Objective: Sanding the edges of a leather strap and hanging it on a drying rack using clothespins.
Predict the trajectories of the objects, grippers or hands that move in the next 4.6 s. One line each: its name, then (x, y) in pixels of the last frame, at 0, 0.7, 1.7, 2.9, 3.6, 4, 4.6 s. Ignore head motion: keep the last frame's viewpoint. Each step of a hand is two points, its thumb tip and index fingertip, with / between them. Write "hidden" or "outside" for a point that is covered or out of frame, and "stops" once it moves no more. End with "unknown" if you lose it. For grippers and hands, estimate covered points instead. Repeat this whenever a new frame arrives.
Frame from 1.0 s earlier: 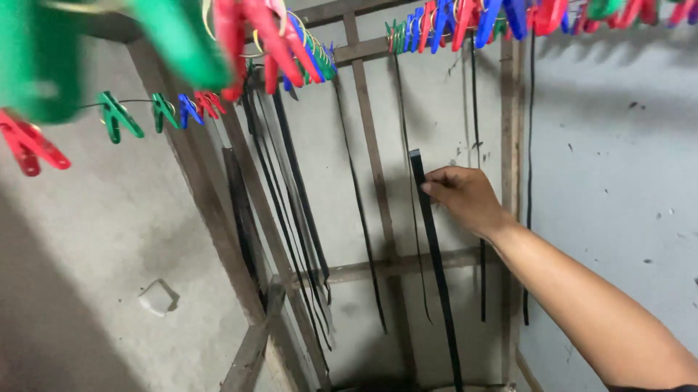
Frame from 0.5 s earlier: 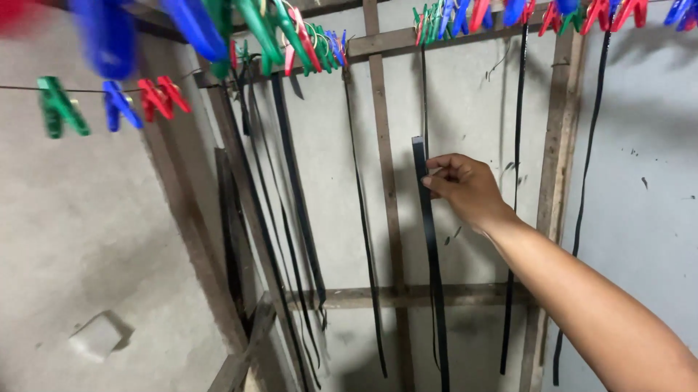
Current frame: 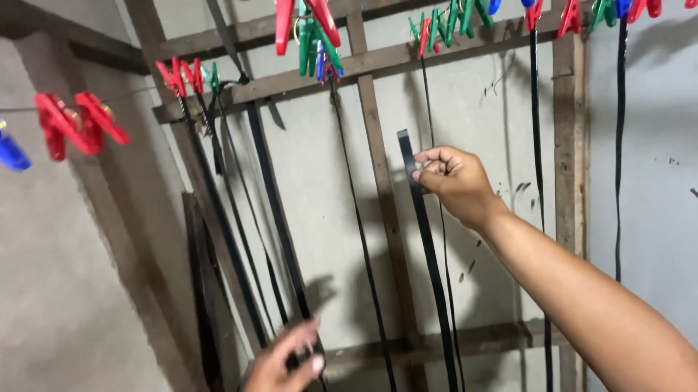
long black leather strap: (431, 259) (415, 210) (390, 188) (383, 183) (354, 188) (340, 192) (332, 194)
red plastic clothespin: hidden (339, 66) (342, 67) (352, 69) (363, 64) stops
left hand: (307, 388)/(306, 350) (356, 84)/(319, 66) (302, 70)/(310, 63) (326, 81)/(330, 53) (310, 59)/(313, 46) (301, 63)/(305, 45) (295, 56)/(299, 42)
right hand: (415, 174)/(415, 160) (403, 147)/(401, 132) (367, 116)/(361, 108) (355, 106)/(347, 95) (349, 123)/(340, 112) (349, 169)/(336, 157) (359, 229)/(344, 214)

